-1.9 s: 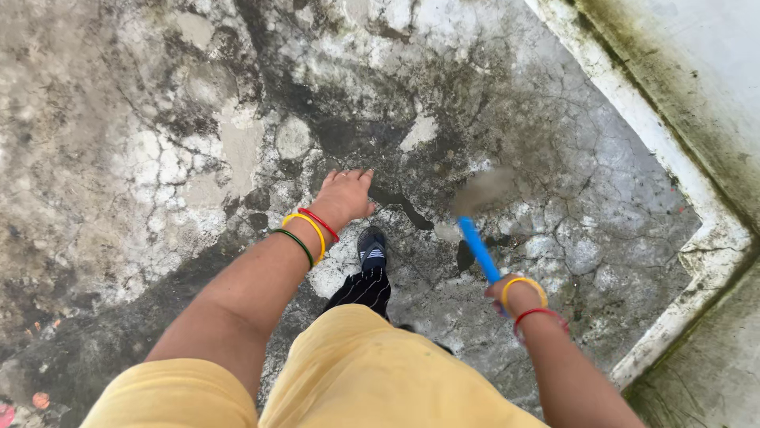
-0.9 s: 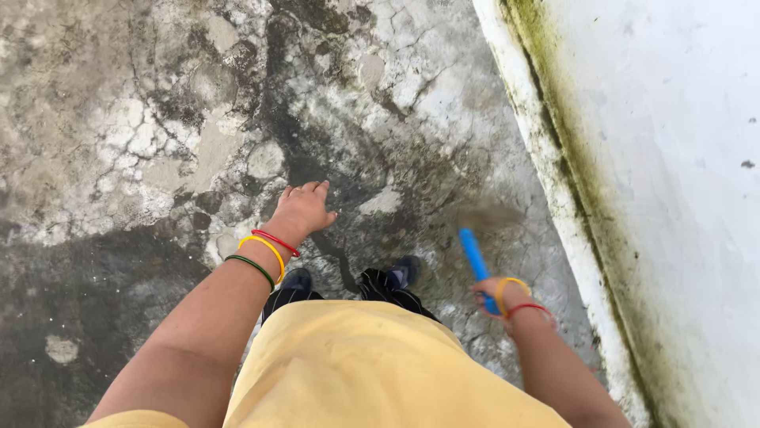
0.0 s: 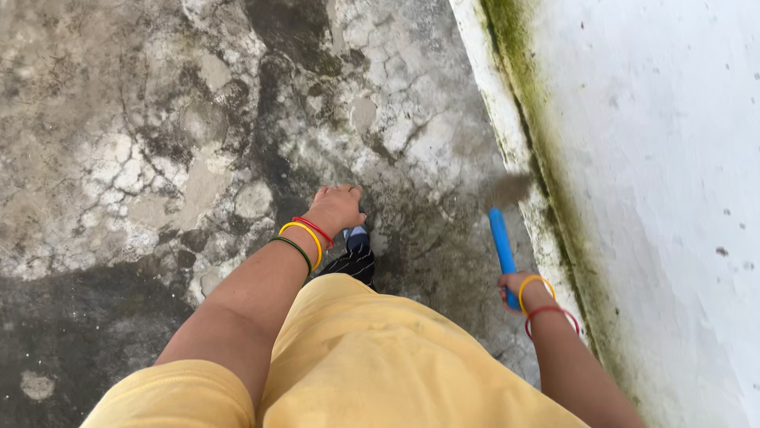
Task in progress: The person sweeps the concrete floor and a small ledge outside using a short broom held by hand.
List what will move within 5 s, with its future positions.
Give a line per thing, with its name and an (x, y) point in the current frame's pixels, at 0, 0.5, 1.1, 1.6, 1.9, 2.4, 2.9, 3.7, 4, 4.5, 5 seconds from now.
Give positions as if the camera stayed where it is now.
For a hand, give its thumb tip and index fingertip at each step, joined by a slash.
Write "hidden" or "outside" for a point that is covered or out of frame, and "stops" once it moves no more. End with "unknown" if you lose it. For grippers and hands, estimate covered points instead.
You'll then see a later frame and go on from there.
short grass broom with blue handle: (499, 228) (357, 174) (486, 99) (395, 49) (469, 4) (407, 6) outside outside outside outside outside
left hand: (363, 217)/(358, 188) (337, 159)/(328, 142) (332, 114)/(317, 93) (388, 48)/(367, 29) (388, 40)/(364, 22) outside outside outside outside outside outside
right hand: (498, 283)/(502, 284) (422, 220)/(428, 210) (503, 126)/(509, 130) (490, 69)/(474, 49) (515, 54)/(515, 51) (460, 31)/(465, 31) outside outside outside outside outside

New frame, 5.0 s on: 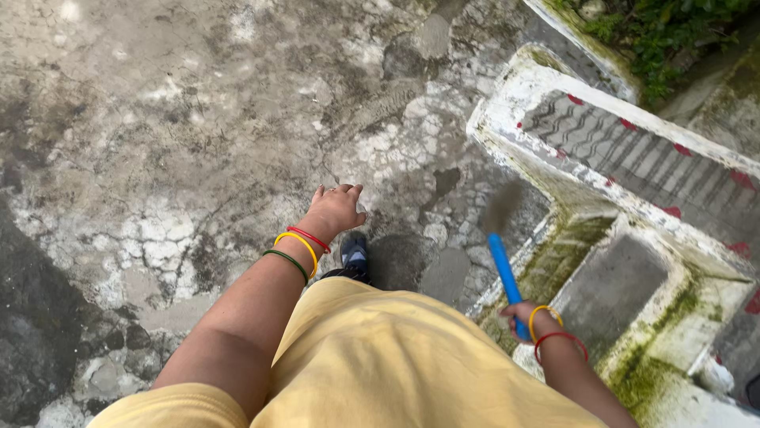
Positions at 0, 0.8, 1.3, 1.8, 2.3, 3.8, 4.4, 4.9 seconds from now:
short grass broom with blue handle: (499, 252) (484, 198) (557, 229) (538, 141) (680, 186) (594, 72) (607, 52) (557, 67)
left hand: (364, 217)/(359, 186) (421, 169)/(415, 139) (489, 172)/(482, 141) (523, 164)/(519, 134) (537, 151)/(535, 125) (580, 54)/(565, 30) (569, 77)/(542, 57) (539, 63)/(511, 47)
right hand: (497, 310)/(505, 311) (547, 280)/(551, 274) (564, 256)/(566, 256) (595, 245)/(598, 224) (642, 251)/(638, 256) (666, 126)/(660, 98) (629, 93)/(631, 94) (635, 98)/(630, 97)

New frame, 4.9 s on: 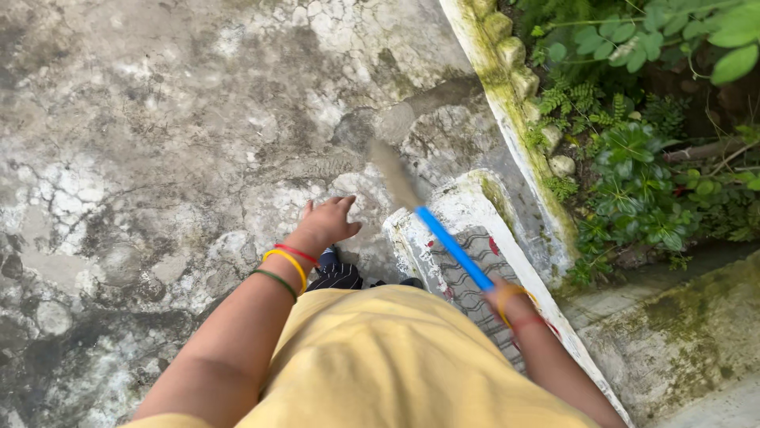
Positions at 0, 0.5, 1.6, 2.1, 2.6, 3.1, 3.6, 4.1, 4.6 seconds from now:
short grass broom with blue handle: (431, 222) (414, 224) (421, 203) (450, 260) (413, 249) (487, 261) (430, 212) (400, 178) (368, 120)
left hand: (358, 226)/(351, 196) (314, 216)/(309, 189) (267, 183)/(262, 159) (312, 192)/(317, 165) (304, 207)/(302, 177) (339, 238)/(337, 205) (336, 195)/(333, 166) (285, 154)/(284, 130) (267, 135)/(264, 114)
right hand: (480, 293)/(484, 287) (439, 283)/(445, 285) (475, 274)/(487, 267) (446, 322)/(453, 337) (451, 322)/(467, 326) (482, 317)/(488, 322) (462, 289)/(478, 285) (405, 229)/(417, 234) (402, 190)/(415, 190)

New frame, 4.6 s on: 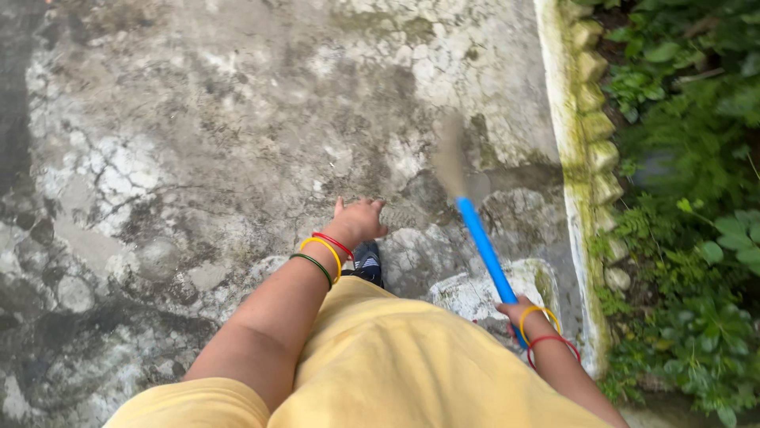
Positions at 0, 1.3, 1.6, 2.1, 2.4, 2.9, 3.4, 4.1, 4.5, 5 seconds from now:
short grass broom with blue handle: (470, 216) (513, 185) (441, 145) (516, 77) (509, 93) (401, 23) outside outside (348, 68) (302, 6)
left hand: (385, 231)/(382, 201) (386, 182)/(374, 159) (410, 154)/(391, 133) (407, 127)/(387, 110) (375, 92)/(358, 76) (336, 25)/(321, 11) outside (351, 22)/(327, 40) (352, 86)/(331, 110) (354, 133)/(335, 154)
right hand: (492, 303)/(502, 304) (524, 224)/(530, 222) (513, 181)/(512, 181) (549, 152)/(554, 145) (518, 128)/(526, 127) (480, 68)/(479, 50) outside outside outside outside

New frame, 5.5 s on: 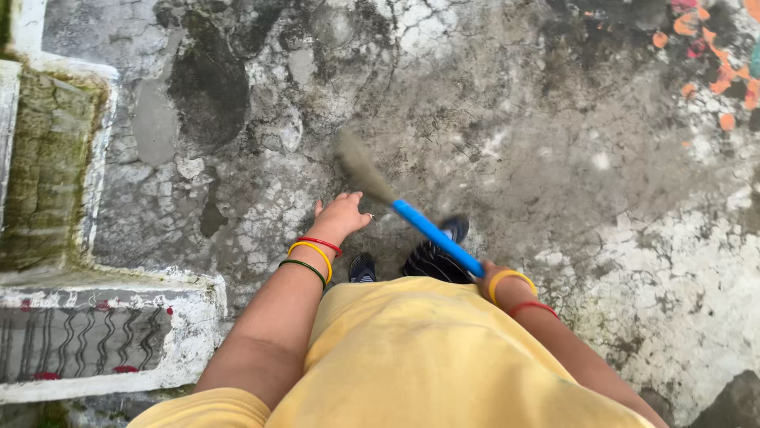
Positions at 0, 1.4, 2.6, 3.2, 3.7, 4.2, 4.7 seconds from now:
short grass broom with blue handle: (410, 214) (414, 87) outside outside outside outside outside
left hand: (368, 218)/(359, 191) (378, 57)/(366, 41) outside outside outside outside outside
right hand: (477, 280)/(485, 272) (481, 116)/(477, 113) outside/(537, 1) outside outside outside outside

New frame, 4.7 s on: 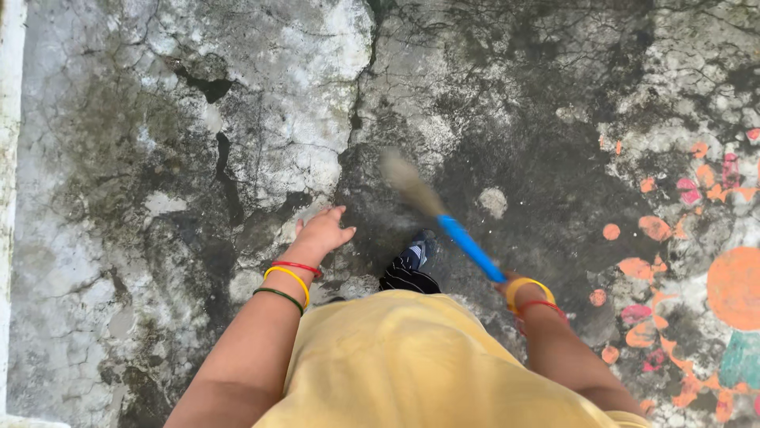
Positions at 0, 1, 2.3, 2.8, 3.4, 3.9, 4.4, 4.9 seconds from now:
short grass broom with blue handle: (451, 226) (491, 129) outside outside outside outside outside outside
left hand: (353, 232)/(342, 206) (424, 55)/(421, 34) outside outside outside outside outside outside
right hand: (493, 284)/(498, 277) (517, 185)/(525, 188) (629, 36)/(630, 54) outside outside outside outside outside

